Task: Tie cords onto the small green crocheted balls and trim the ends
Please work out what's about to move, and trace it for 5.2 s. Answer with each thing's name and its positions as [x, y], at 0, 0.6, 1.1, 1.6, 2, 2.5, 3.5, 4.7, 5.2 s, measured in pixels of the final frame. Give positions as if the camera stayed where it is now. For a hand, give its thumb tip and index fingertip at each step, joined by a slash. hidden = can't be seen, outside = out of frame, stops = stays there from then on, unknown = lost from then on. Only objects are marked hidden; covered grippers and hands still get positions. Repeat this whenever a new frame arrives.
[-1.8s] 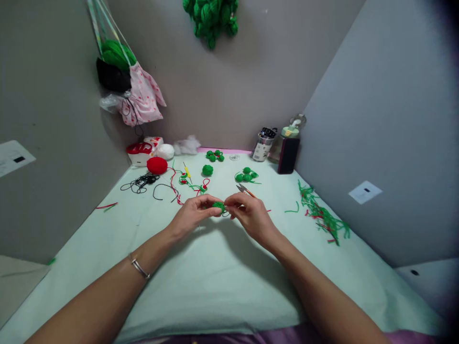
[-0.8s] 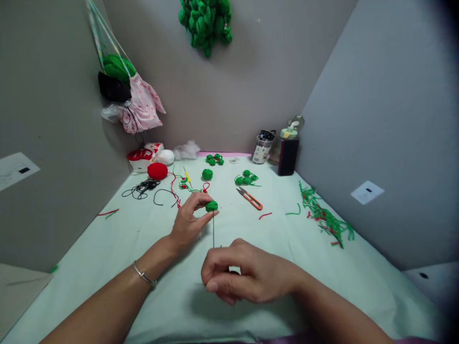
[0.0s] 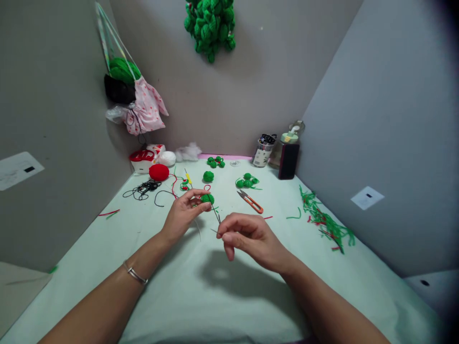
small green crocheted ball: [208, 200] [209, 203] [212, 201] [206, 196] [209, 199] [213, 202] [214, 203] [216, 206] [216, 207]
black cord: [217, 216] [217, 221] [225, 216] [230, 199] [216, 221] [218, 226] stops
thin metal sewing needle: [214, 231] [220, 213] [224, 202] [217, 215] [211, 229] [220, 212] [220, 213] hidden hidden
left hand: [212, 203]/[210, 194] [213, 209]/[210, 199] [212, 204]/[212, 196] [207, 200]/[206, 191] [211, 204]/[206, 194] [214, 206]/[209, 197] [216, 209]/[209, 200] [218, 209]/[210, 205] [218, 209]/[210, 205]
right hand: [223, 236]/[219, 238] [222, 249]/[220, 249] [227, 209]/[225, 212] [250, 196]/[246, 196] [220, 237]/[215, 239] [223, 216]/[221, 220] stops

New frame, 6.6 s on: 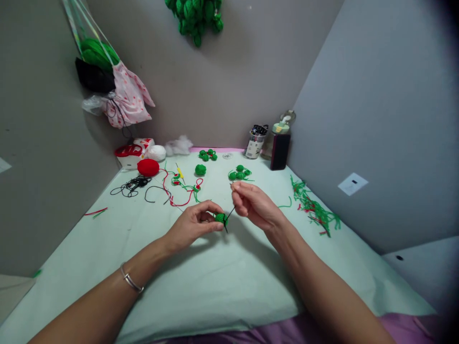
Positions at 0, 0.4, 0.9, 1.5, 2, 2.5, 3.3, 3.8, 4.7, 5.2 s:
small green crocheted ball: [221, 220] [223, 222] [212, 203] [205, 196] [204, 196] [204, 194] [206, 197] [207, 199] [214, 212] [218, 218]
black cord: [229, 215] [237, 209] [229, 199] [216, 213] [219, 212] [219, 212] [216, 214] [215, 214] [224, 204] [233, 208]
thin metal sewing needle: [232, 185] [239, 179] [249, 169] [215, 204] [214, 200] [213, 200] hidden hidden [229, 192] [225, 193]
left hand: [224, 224]/[222, 215] [225, 227]/[223, 218] [213, 204]/[215, 195] [207, 199]/[206, 191] [207, 198]/[206, 190] [206, 201]/[203, 190] [208, 201]/[205, 193] [209, 204]/[205, 195] [219, 214]/[215, 211] [221, 220]/[219, 216]
right hand: [235, 183]/[238, 191] [249, 174]/[256, 181] [249, 176]/[247, 176] [217, 211]/[214, 213] [219, 203]/[217, 209] [219, 205]/[218, 211] [216, 204]/[214, 208] [215, 203]/[216, 206] [229, 190]/[230, 194] [243, 176]/[251, 184]

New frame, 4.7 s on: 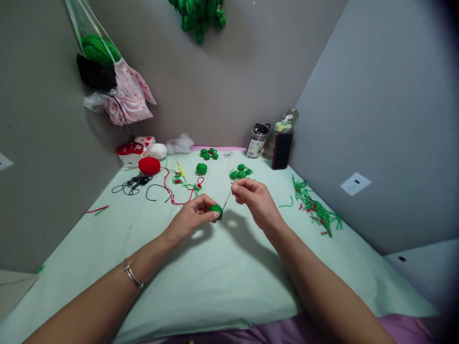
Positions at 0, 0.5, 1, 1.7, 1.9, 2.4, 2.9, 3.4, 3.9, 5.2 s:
small green crocheted ball: [216, 211] [220, 217] [213, 204] [211, 201] [211, 202] [211, 205] [215, 204] [213, 208] [210, 209] [209, 205]
black cord: [226, 203] [235, 207] [224, 202] [220, 204] [221, 204] [218, 208] [218, 208] [218, 207] [217, 207] [211, 209]
thin metal sewing needle: [231, 191] [227, 192] [223, 194] [220, 202] [219, 202] hidden hidden hidden hidden hidden
left hand: [221, 213]/[217, 210] [223, 218]/[221, 215] [215, 205]/[220, 197] [213, 206]/[214, 195] [214, 208]/[213, 196] [215, 214]/[211, 200] [214, 209]/[213, 196] [209, 207]/[214, 198] [211, 213]/[215, 204] [214, 209]/[212, 204]
right hand: [231, 189]/[233, 193] [246, 175]/[253, 184] [229, 195]/[226, 196] [227, 202]/[223, 209] [224, 203]/[221, 209] [220, 206]/[221, 210] [221, 202]/[224, 206] [219, 206]/[220, 210] [221, 205]/[217, 207] [218, 214]/[207, 214]

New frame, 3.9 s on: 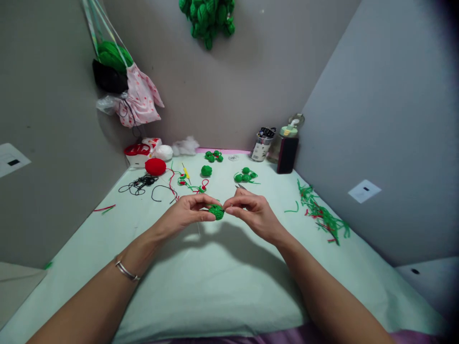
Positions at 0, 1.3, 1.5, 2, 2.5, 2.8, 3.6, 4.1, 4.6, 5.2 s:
small green crocheted ball: [216, 212] [215, 208] [215, 204] [213, 203] [215, 207] [216, 205] [217, 199] [212, 195] stops
black cord: [223, 210] [217, 212] [216, 212] [218, 212] [229, 204] [232, 205] [220, 214] [224, 209] [223, 216] [224, 216]
thin metal sewing needle: hidden hidden hidden hidden hidden hidden [213, 221] [222, 198] [218, 202] [218, 205]
left hand: [217, 216]/[221, 207] [220, 212]/[217, 206] [218, 209]/[214, 202] [219, 207]/[214, 198] [220, 208]/[219, 195] [218, 207]/[219, 199] [217, 206]/[218, 192] [213, 199]/[210, 190] stops
right hand: [226, 209]/[223, 210] [224, 217]/[213, 217] [220, 232]/[208, 234] [222, 230]/[214, 233] [244, 197]/[242, 198] [240, 199]/[237, 200] [218, 225]/[215, 225] [225, 207]/[223, 207] [221, 207]/[220, 210] [220, 208]/[220, 211]

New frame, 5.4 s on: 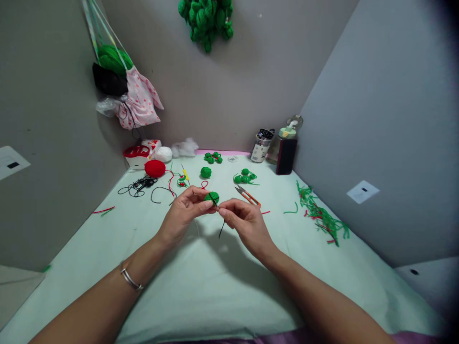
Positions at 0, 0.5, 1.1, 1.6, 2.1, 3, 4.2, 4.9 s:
small green crocheted ball: [212, 198] [211, 198] [215, 201] [216, 204] [223, 218] [215, 202] stops
black cord: [222, 220] [223, 222] [220, 218] [222, 215] [229, 214] [228, 204] [220, 205] [218, 205]
thin metal sewing needle: hidden hidden hidden [218, 198] [233, 202] [230, 192] [221, 207] hidden
left hand: [212, 202]/[209, 197] [213, 204]/[207, 196] [217, 206]/[211, 200] [219, 211]/[216, 202] [226, 223]/[225, 214] [215, 206]/[216, 197] [215, 207]/[211, 196] [217, 209]/[212, 198]
right hand: [219, 209]/[218, 212] [219, 210]/[215, 210] [220, 207]/[222, 213] [222, 205]/[223, 205] [236, 193]/[236, 197] [237, 198]/[233, 200] [226, 211]/[223, 216] [220, 207]/[226, 214]

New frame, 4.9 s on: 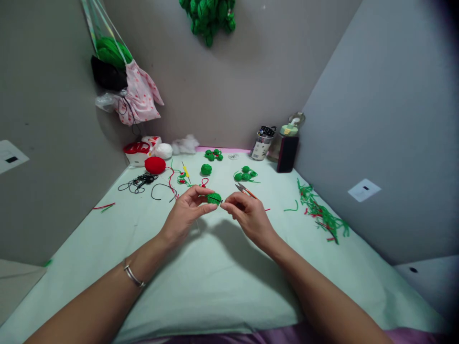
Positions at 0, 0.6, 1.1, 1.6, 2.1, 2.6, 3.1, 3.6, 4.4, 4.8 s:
small green crocheted ball: [214, 199] [219, 208] [224, 216] [224, 215] [218, 209] [217, 210] [217, 210] [215, 206] stops
black cord: [219, 202] [220, 221] [228, 215] [231, 209] [225, 204] [222, 206] [225, 204] [228, 201] [226, 210] [226, 201]
left hand: [217, 205]/[212, 194] [223, 213]/[224, 203] [226, 217]/[228, 212] [225, 216]/[226, 213] [220, 207]/[223, 207] [219, 208]/[221, 208] [219, 209]/[219, 210] [217, 204]/[222, 201] [216, 202]/[219, 198] [218, 205]/[220, 197]
right hand: [221, 204]/[226, 211] [223, 205]/[225, 208] [233, 193]/[234, 199] [232, 194]/[233, 197] [234, 191]/[232, 190] [225, 206]/[221, 209] [226, 207]/[225, 212] [235, 196]/[236, 198] [231, 207]/[227, 203] [233, 201]/[231, 198]

